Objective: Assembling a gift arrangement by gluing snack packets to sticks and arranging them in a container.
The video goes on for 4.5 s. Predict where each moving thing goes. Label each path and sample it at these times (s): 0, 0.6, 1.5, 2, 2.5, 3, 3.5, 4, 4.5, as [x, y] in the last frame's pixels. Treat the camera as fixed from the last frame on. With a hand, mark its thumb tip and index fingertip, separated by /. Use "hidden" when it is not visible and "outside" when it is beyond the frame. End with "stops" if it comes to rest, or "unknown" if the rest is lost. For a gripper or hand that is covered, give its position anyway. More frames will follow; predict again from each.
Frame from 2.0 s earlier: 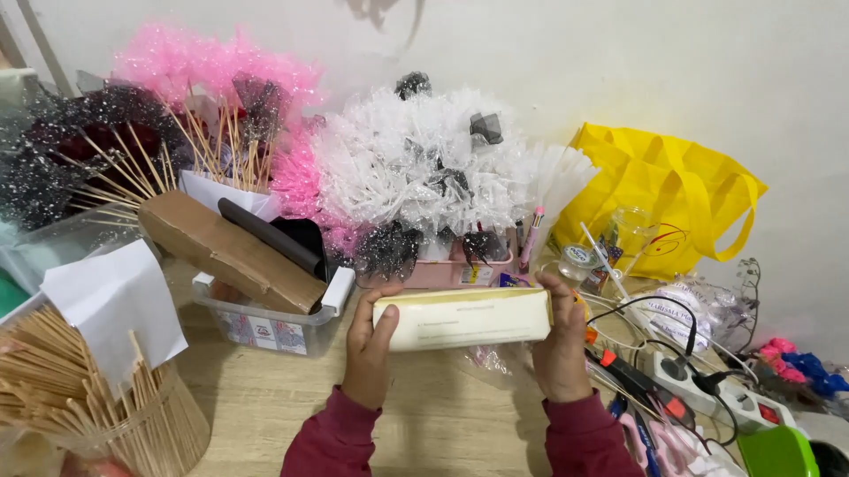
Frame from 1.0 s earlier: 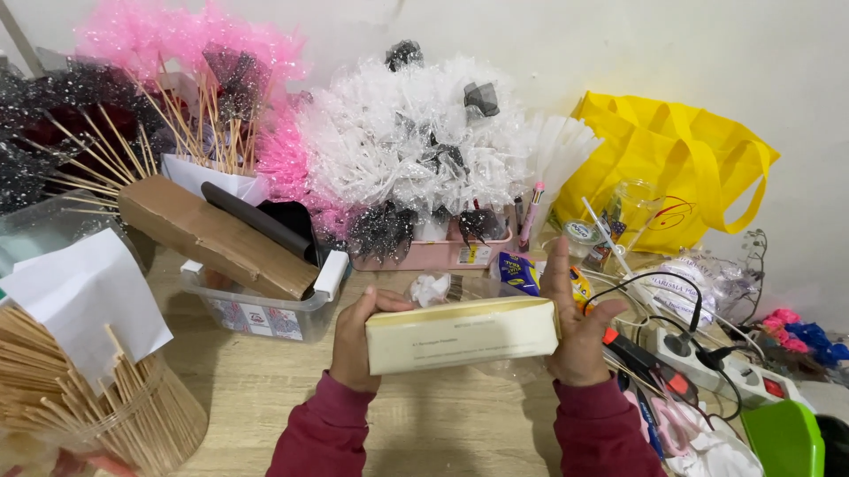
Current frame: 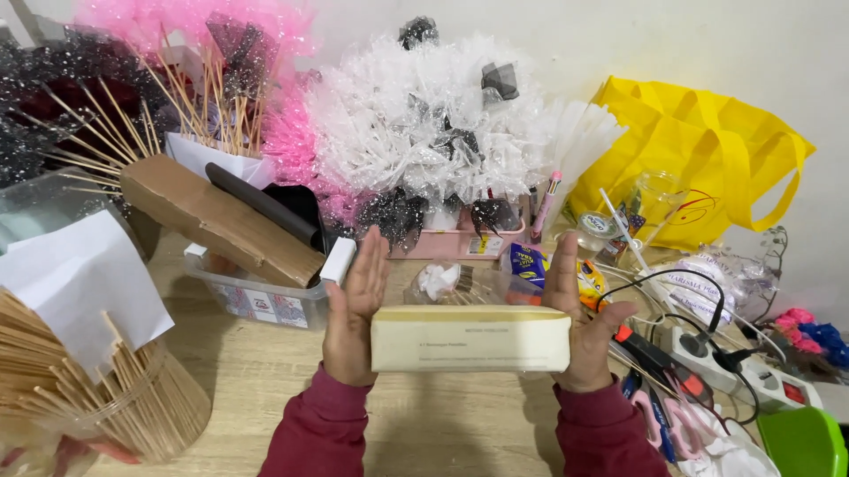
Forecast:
cream paper-wrapped block: [470, 339] [470, 339] [473, 341] [470, 343] [471, 343] [484, 359] [526, 430] [525, 435] [492, 406]
left hand: [326, 285]/[370, 232] [343, 290]/[384, 233] [351, 294]/[382, 235] [347, 291]/[382, 235] [351, 291]/[382, 234] [414, 302]/[444, 273] [504, 409]/[507, 374] outside/[541, 411] [524, 465]/[526, 414]
right hand: [641, 314]/[568, 235] [622, 306]/[558, 237] [629, 307]/[562, 237] [632, 306]/[563, 237] [630, 307]/[564, 235] [579, 302]/[538, 262] [616, 423]/[591, 382] outside/[603, 445] outside/[622, 423]

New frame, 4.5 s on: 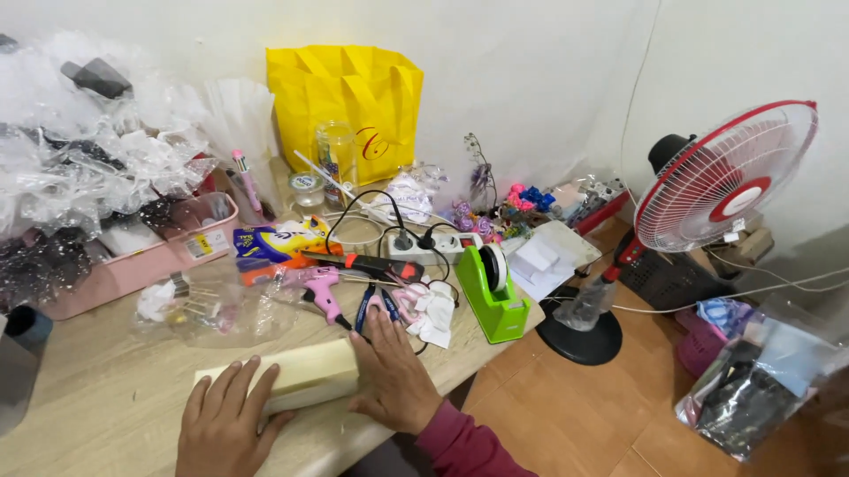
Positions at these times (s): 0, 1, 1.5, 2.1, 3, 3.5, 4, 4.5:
cream paper-wrapped block: [289, 379] [278, 386] [325, 371] [325, 371] [325, 371] [325, 371] [241, 335] [225, 307]
right hand: [342, 406]/[351, 329] [353, 354]/[356, 331] [473, 350]/[511, 272] outside outside [411, 472]/[406, 351] [205, 382]/[175, 301] [176, 325]/[182, 260]

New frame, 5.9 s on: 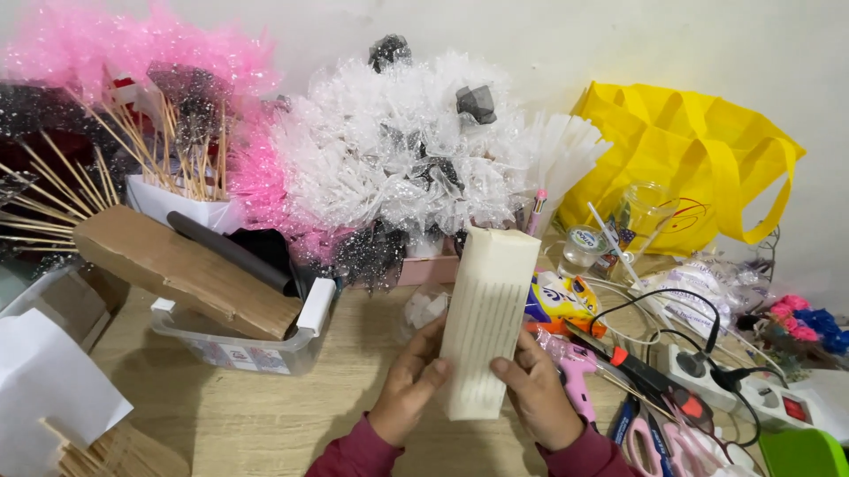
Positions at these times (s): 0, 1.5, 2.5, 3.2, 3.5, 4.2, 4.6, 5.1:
cream paper-wrapped block: [487, 322] [498, 338] [505, 342] [350, 438] [595, 325] [673, 322] [625, 308] [479, 335]
clear plastic bag of scraps: [424, 315] [424, 315] [424, 315] [424, 315] [460, 340] [445, 356] [388, 355] [382, 337]
left hand: [448, 364]/[451, 315] [469, 374]/[458, 321] [479, 382]/[458, 333] [418, 400]/[419, 312] [451, 354]/[438, 320] [452, 360]/[411, 308] [357, 363]/[376, 325] [466, 378]/[403, 303]
right hand: [490, 361]/[485, 315] [497, 366]/[494, 329] [505, 363]/[524, 328] unknown

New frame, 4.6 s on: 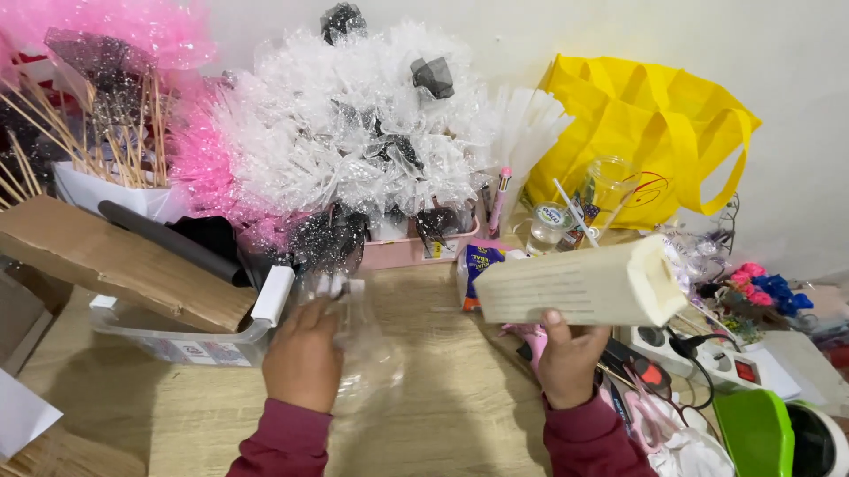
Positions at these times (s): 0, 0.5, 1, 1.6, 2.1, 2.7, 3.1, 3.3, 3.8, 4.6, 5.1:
cream paper-wrapped block: [578, 285] [410, 326] [389, 316] stops
clear plastic bag of scraps: [352, 342] [324, 327] [324, 327] [383, 414] [377, 414] [328, 422] [352, 452] [368, 473] [382, 452] [403, 459] [425, 440]
left hand: [323, 351]/[341, 311] [431, 361]/[364, 289] [406, 399]/[357, 288] [344, 402]/[362, 377] [339, 380]/[360, 361] [319, 376]/[339, 372] [302, 426]/[329, 428] [321, 427]/[349, 439] [342, 415]/[372, 420] [352, 410]/[386, 399] [363, 385]/[362, 430]
right hand: [552, 310]/[584, 283] [441, 381]/[439, 318] [496, 333]/[491, 331] outside [494, 377]/[476, 342] [428, 309]/[423, 296] [446, 297]/[441, 287] [480, 260]/[482, 246] [446, 295]/[449, 302] [568, 430]/[573, 391] [674, 469]/[697, 432]

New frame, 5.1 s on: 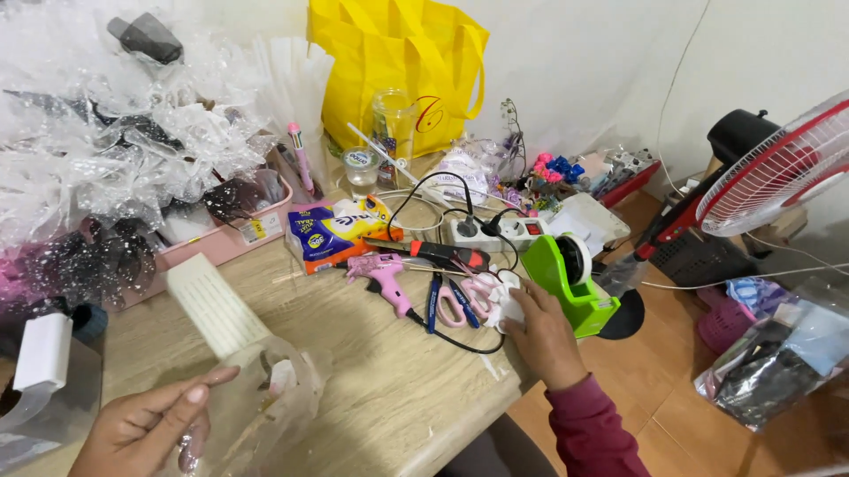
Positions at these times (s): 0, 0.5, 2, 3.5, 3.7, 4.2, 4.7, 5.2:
clear plastic bag of scraps: [265, 404] [253, 387] [310, 364] [293, 365] [295, 367] [291, 369] [273, 374] [178, 375]
crumpled white tissue: [504, 302] [524, 278] [504, 291] stops
black and red utility knife: [438, 253] [438, 253] [418, 258] [360, 392] stops
small dark red ribbon piece: hidden hidden hidden [370, 269] [372, 270] [377, 235] [362, 228] [257, 223]
left hand: [198, 391]/[220, 433] [179, 381]/[204, 352] [283, 378]/[305, 344] [243, 372]/[256, 335] [251, 365]/[261, 336] [237, 382]/[257, 337] [230, 368]/[234, 339] [94, 393]/[97, 363]
right hand: [507, 323]/[513, 289] [551, 292]/[550, 280] [442, 264]/[424, 252] [407, 276]/[403, 283] [391, 269]/[378, 258] [387, 226]/[381, 215] [375, 232]/[372, 209] [270, 222]/[267, 219]

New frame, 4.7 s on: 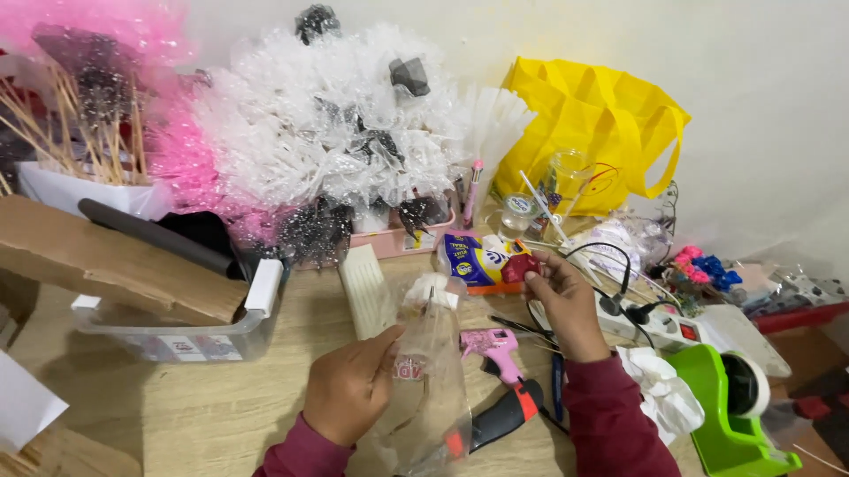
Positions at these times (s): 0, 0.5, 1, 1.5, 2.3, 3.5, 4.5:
clear plastic bag of scraps: [422, 371] [361, 341] [355, 349] [363, 352] [354, 364] [360, 352] [368, 357]
small dark red ribbon piece: [519, 268] [428, 233] hidden hidden hidden hidden hidden
purple and yellow tissue pack: [484, 261] [484, 261] [484, 261] [490, 240] [433, 295] stops
small white paper scrap: hidden hidden hidden [490, 285] [491, 284] [415, 352] [346, 380]
left hand: [391, 351]/[401, 328] [307, 330]/[315, 308] [306, 327]/[311, 309] [319, 323]/[328, 304] [306, 321]/[310, 304] [331, 335]/[337, 315] [334, 333]/[336, 311]
right hand: [531, 276]/[533, 253] [439, 236]/[437, 233] [486, 231]/[484, 224] [520, 247]/[512, 236] [508, 286]/[509, 293] [409, 345]/[409, 346] [474, 239]/[465, 231]

